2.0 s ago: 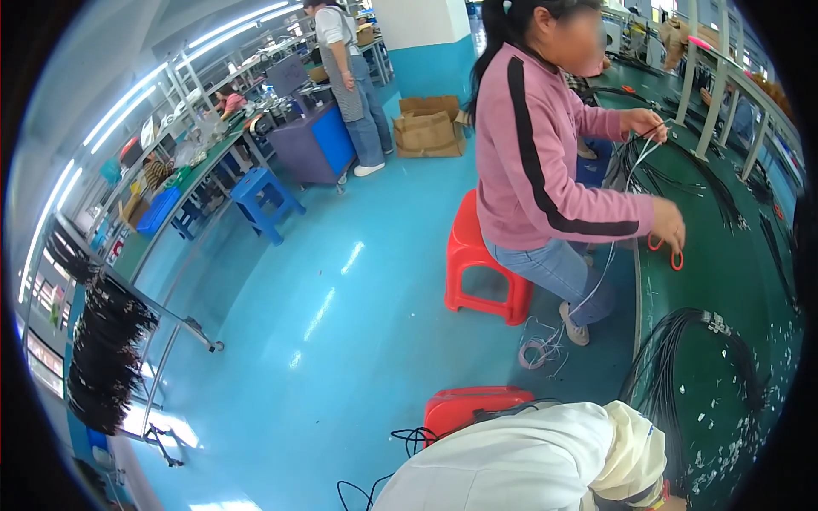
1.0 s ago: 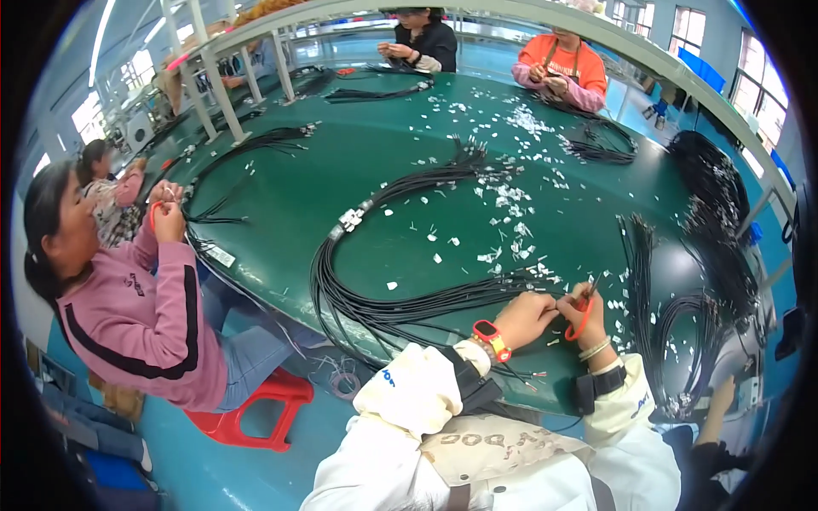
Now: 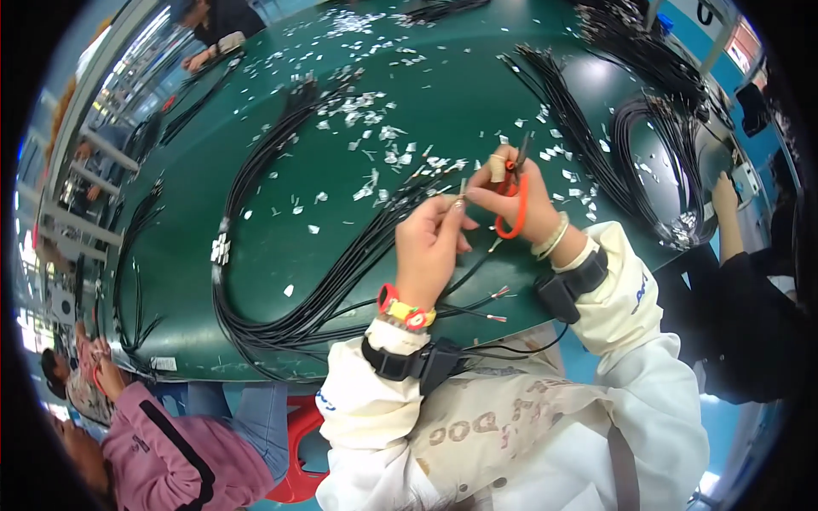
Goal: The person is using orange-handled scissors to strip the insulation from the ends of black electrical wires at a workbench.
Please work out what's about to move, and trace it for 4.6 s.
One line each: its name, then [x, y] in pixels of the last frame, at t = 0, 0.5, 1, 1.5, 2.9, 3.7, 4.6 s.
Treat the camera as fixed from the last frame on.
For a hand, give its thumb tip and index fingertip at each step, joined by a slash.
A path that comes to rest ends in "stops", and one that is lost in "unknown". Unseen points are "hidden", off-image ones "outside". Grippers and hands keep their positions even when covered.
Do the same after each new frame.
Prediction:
orange-handled scissors: [514, 192] [528, 222] [547, 213] [528, 256] [531, 252] [577, 166] [479, 180]
black electrical wire: [458, 204] [478, 217] [466, 256] [461, 254] [470, 259] stops
left hand: [461, 205]/[469, 208] [476, 220]/[481, 203] [464, 242]/[463, 237] [464, 249]/[467, 247] [474, 255]/[473, 258] [407, 208]/[396, 212] [378, 219]/[371, 201]
right hand: [474, 192]/[502, 176] [492, 215]/[523, 217] [549, 197]/[529, 205] [518, 281]/[493, 280] [542, 239]/[518, 291] [560, 132]/[535, 147] [449, 170]/[462, 159]

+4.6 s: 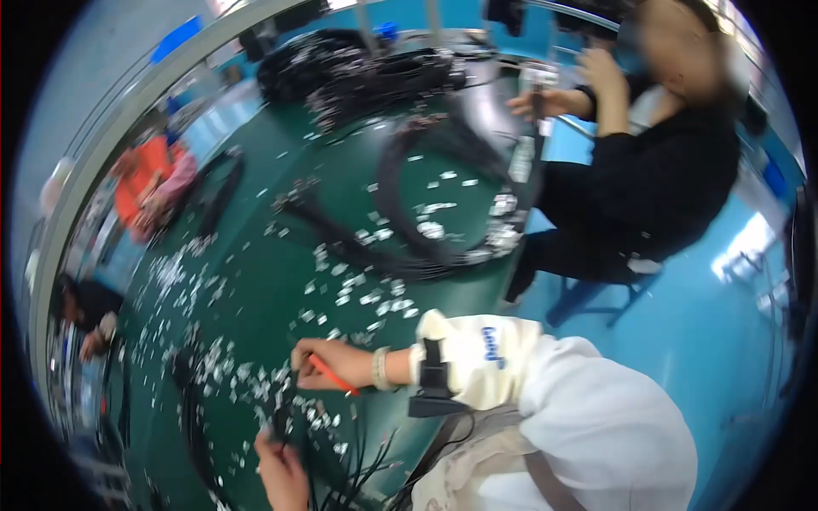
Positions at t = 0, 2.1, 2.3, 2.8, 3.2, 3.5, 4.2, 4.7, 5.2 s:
orange-handled scissors: [327, 372] [342, 397] [341, 394] [345, 405] [347, 398] [345, 402] [354, 436] [354, 441] [342, 410]
black electrical wire: [280, 424] [323, 437] [322, 440] [317, 443] [323, 441] [318, 443] [308, 449] [312, 451] [303, 442]
left hand: [295, 447]/[281, 437] [320, 433]/[341, 439] [319, 434]/[320, 431] [314, 444]/[329, 445] [320, 439]/[335, 443] [311, 442]/[329, 450] [298, 449]/[313, 460] [302, 451]/[316, 461] [294, 441]/[311, 446]
right hand: [302, 385]/[304, 368] [326, 426]/[322, 401] [324, 425]/[322, 399] [332, 437]/[326, 412] [326, 424]/[326, 400] [329, 433]/[329, 409] [349, 464]/[342, 428] [348, 474]/[338, 433] [339, 430]/[320, 394]

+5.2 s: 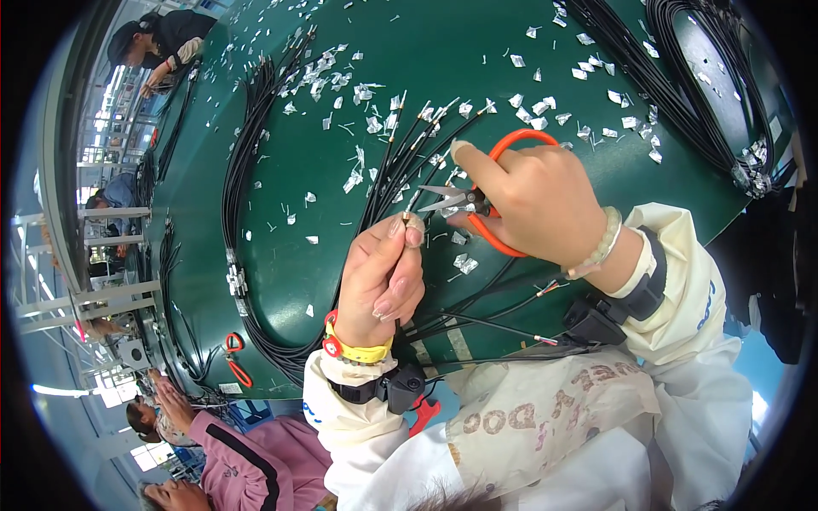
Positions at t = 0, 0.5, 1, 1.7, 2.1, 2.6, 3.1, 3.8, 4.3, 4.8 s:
orange-handled scissors: [488, 201] [484, 197] [481, 198] [491, 196] [503, 188] [509, 172] [496, 186] [510, 195] [541, 159] [539, 283]
black electrical wire: [404, 225] [404, 224] [405, 217] [436, 221] [446, 235] [424, 208] [437, 230] [442, 241] [440, 235] [415, 228]
left hand: [389, 217]/[413, 239] [392, 217]/[413, 235] [405, 207]/[427, 219] [444, 218]/[446, 211] [446, 236]/[446, 229] [429, 212]/[421, 202] [443, 233]/[435, 219] [442, 219]/[449, 212] [429, 219]/[438, 223] [404, 222]/[410, 225]
right hand: [462, 228]/[468, 159] [473, 195]/[462, 141] [484, 197]/[459, 158] [459, 208]/[473, 184] [467, 232]/[480, 202] [462, 189]/[490, 162] [454, 212]/[477, 182] [460, 218]/[491, 181] [505, 130]/[501, 141] [475, 271]/[521, 320]

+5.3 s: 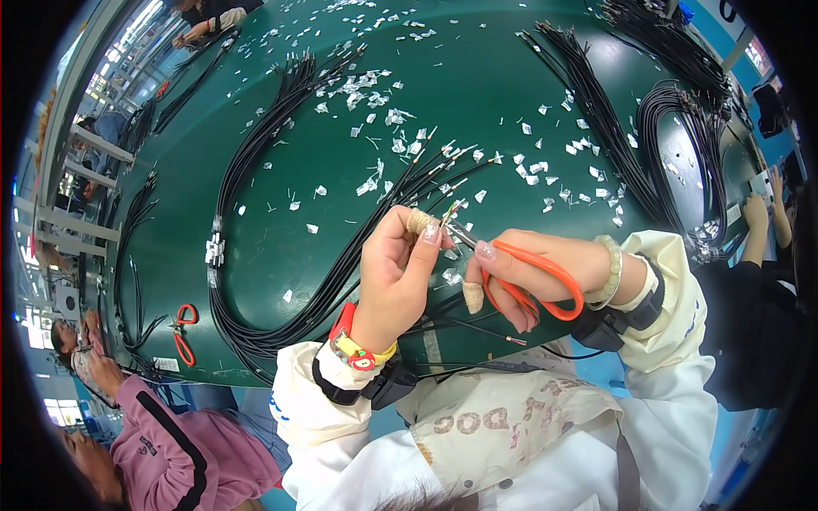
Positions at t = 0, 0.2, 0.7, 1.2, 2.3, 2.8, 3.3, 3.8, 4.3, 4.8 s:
orange-handled scissors: [514, 270] [517, 266] [501, 261] [542, 181] [535, 212] [525, 205] [538, 212] [529, 205] [532, 214] [496, 269]
black electrical wire: [441, 230] [445, 229] [446, 231] [482, 282] hidden hidden hidden hidden hidden hidden
black electrical wire: hidden hidden hidden [438, 227] [448, 237] [448, 237] [457, 256] [455, 241] [444, 242] [438, 239]
left hand: [439, 229]/[440, 234] [446, 231]/[444, 234] [442, 222]/[441, 228] [439, 221]/[429, 221] [441, 230]/[452, 247] [453, 240]/[447, 233] [456, 253]/[464, 275] [450, 246]/[448, 234] [436, 235]/[451, 257] [432, 231]/[447, 253]
right hand: [477, 248]/[489, 311] [480, 241]/[491, 306] [492, 202]/[476, 280] [506, 165]/[510, 164] [478, 234]/[513, 206] [469, 227]/[501, 193] [480, 243]/[512, 206] [480, 223]/[507, 189] [478, 241]/[500, 203] [465, 300]/[483, 250]

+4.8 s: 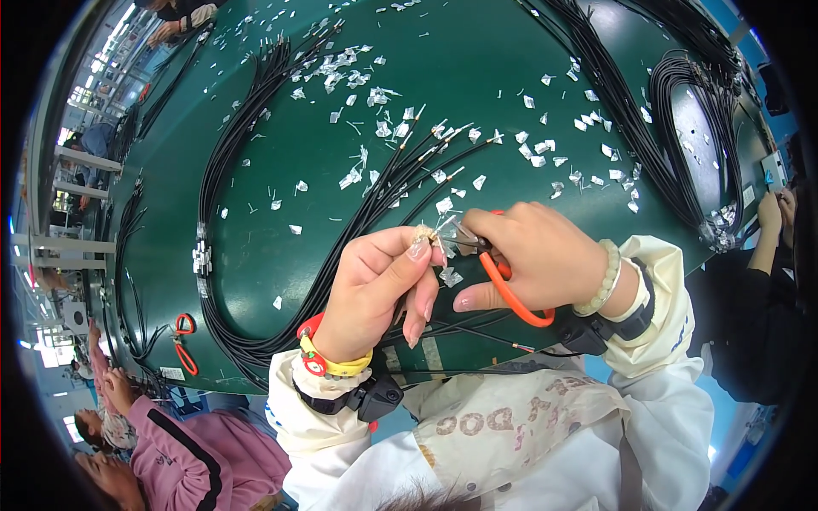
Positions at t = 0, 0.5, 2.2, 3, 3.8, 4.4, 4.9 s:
orange-handled scissors: [497, 268] [493, 274] [503, 214] [510, 228] [497, 223] [500, 180] [513, 207]
black electrical wire: [428, 243] [450, 252] hidden [456, 248] [451, 226] [445, 221] [434, 240]
left hand: [421, 235]/[440, 258] [449, 249]/[462, 253] unknown
right hand: [463, 306]/[482, 246] [454, 312]/[477, 252] [488, 214]/[476, 158] [487, 250]/[501, 232] [455, 224]/[487, 211] [477, 186]/[501, 174] [467, 223]/[499, 192]

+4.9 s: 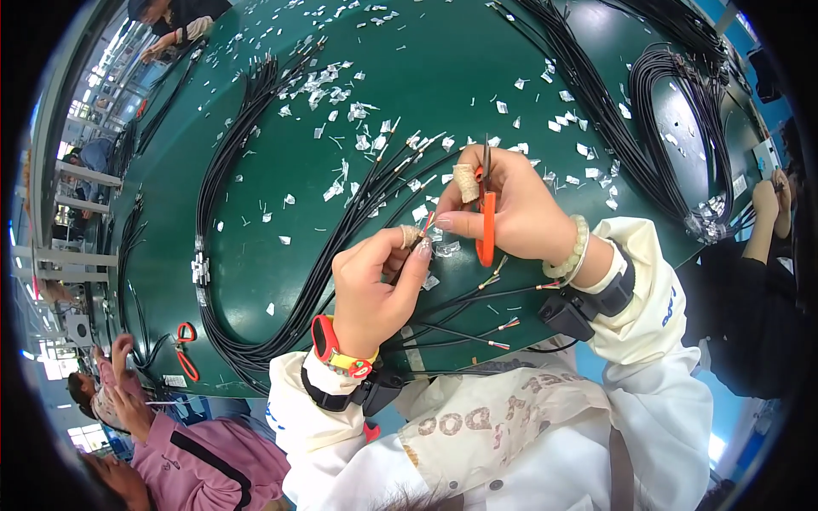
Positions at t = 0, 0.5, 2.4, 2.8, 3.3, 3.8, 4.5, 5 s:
orange-handled scissors: [486, 211] [503, 218] [481, 280] [473, 273] [523, 165] [499, 186] [494, 195] [495, 236]
black electrical wire: [415, 245] [431, 259] [409, 241] [417, 242] [414, 285] [411, 327] stops
black electrical wire: hidden hidden hidden hidden [379, 210] [424, 220] [418, 233] [408, 238]
left hand: [423, 245]/[420, 239] [431, 258]/[422, 258] [407, 237]/[405, 238] [409, 236]/[411, 243] [383, 209]/[376, 209] [427, 226]/[421, 213] [422, 233]/[437, 248] [404, 235]/[430, 257]
right hand: [443, 228]/[472, 197] [455, 240]/[491, 204] [437, 250]/[452, 323] [457, 203]/[445, 301] [483, 140]/[483, 146] [449, 201]/[474, 170] [439, 215]/[472, 176] [445, 272]/[457, 204]

